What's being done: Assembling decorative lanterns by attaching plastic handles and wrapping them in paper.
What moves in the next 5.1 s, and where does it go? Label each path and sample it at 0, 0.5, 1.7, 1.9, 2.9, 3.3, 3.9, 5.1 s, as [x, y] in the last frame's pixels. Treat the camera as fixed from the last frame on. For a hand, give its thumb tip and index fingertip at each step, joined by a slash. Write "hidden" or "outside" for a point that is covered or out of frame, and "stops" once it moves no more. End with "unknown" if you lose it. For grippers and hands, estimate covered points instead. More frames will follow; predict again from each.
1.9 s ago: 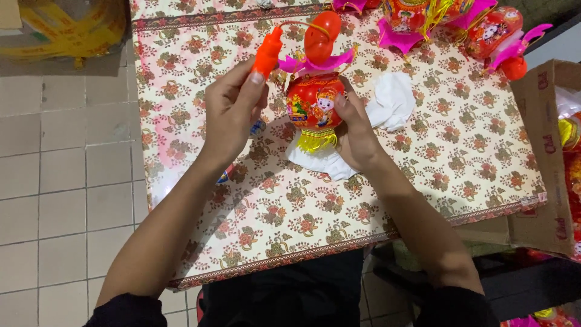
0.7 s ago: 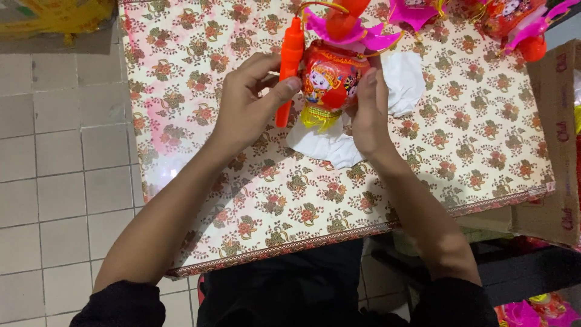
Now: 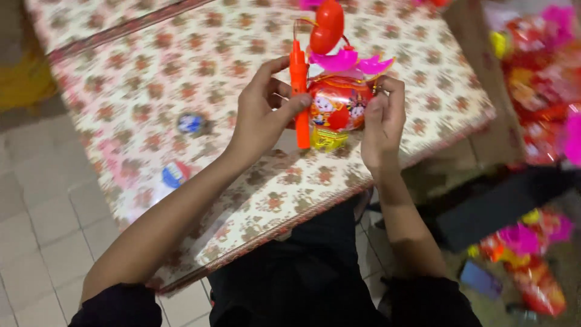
red lantern with pink roof and orange handle: [340, 98] [549, 145] [487, 129] [423, 109] [259, 115] [268, 113] [272, 109] [288, 114]
crumpled white tissue: [291, 111] [291, 111] [291, 111] [291, 111] [319, 88] [306, 83] [295, 103] [319, 112]
left hand: [307, 95]/[293, 62] [521, 124]/[524, 101] [458, 94]/[477, 95] [393, 75]/[415, 79] [215, 96]/[262, 89] [233, 103]/[271, 87] [254, 112]/[268, 93] [269, 118]/[276, 94]
right hand: [378, 101]/[373, 88] [547, 175]/[566, 163] [527, 155]/[532, 132] [473, 134]/[477, 109] [315, 108]/[315, 104] [315, 103]/[314, 100] [287, 114]/[309, 72] [301, 112]/[331, 80]

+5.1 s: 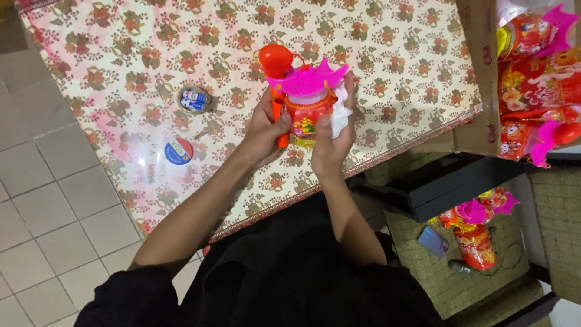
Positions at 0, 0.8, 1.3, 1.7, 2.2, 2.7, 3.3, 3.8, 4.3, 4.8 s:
red lantern with pink roof and orange handle: [307, 109] [302, 110] [300, 111] [322, 122] [302, 113] [309, 119] [311, 119] [307, 127] [306, 114] [308, 128]
crumpled white tissue: [340, 113] [329, 118] [325, 113] [345, 136] [326, 125] [337, 132] [348, 114] [352, 120] [333, 121] [346, 122]
left hand: [288, 112]/[292, 81] [281, 106]/[298, 90] [280, 107]/[298, 89] [290, 111]/[300, 86] [282, 113]/[300, 92] [281, 116]/[302, 92] [300, 119]/[310, 100] [284, 115]/[316, 105] [305, 130]/[297, 93] [291, 124]/[312, 102]
right hand: [324, 113]/[354, 78] [314, 135]/[317, 134] [325, 142]/[327, 105] [361, 109]/[348, 91] [312, 140]/[329, 107] [325, 130]/[340, 105] [339, 113]/[344, 102] [340, 110]/[359, 102] [325, 122]/[324, 104] [336, 124]/[331, 106]

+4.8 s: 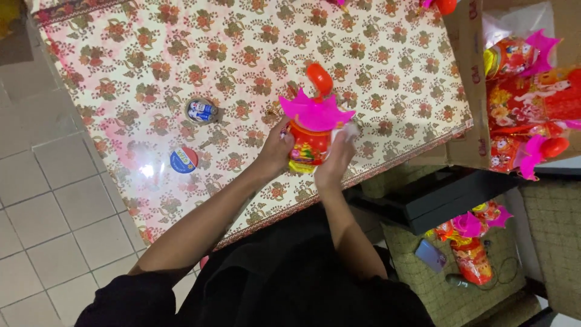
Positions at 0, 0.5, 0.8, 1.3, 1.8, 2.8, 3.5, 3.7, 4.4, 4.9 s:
red lantern with pink roof and orange handle: [310, 138] [313, 147] [315, 137] [303, 125] [309, 133] [276, 103] [369, 134] [441, 146] outside outside
crumpled white tissue: [346, 133] [338, 144] [335, 154] [326, 141] [341, 133] [319, 108] [315, 110] stops
left hand: [295, 134]/[314, 114] [297, 143]/[320, 122] [289, 132]/[313, 104] [293, 137]/[307, 116] [294, 139]/[317, 120] [267, 117]/[270, 94] [356, 162]/[345, 105] [406, 155]/[424, 124] outside [570, 145]/outside
right hand: [337, 134]/[331, 118] [347, 131]/[335, 116] [331, 150]/[329, 130] [321, 148]/[312, 129] [346, 136]/[331, 122] [317, 114]/[324, 96] [386, 157]/[402, 127] [452, 169]/[467, 158] outside outside

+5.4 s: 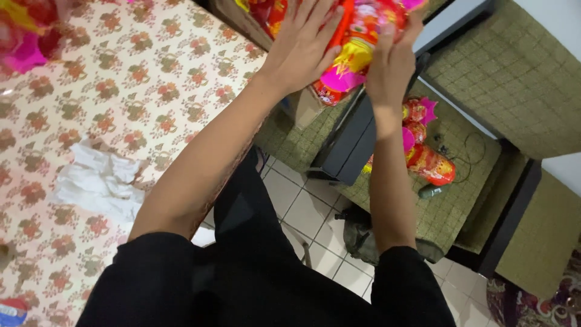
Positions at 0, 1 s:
red lantern with pink roof and orange handle: [374, 16] [380, 31]
left hand: [343, 44]/[342, 8] [330, 75]/[334, 53]
right hand: [392, 31]/[401, 12] [373, 43]/[393, 32]

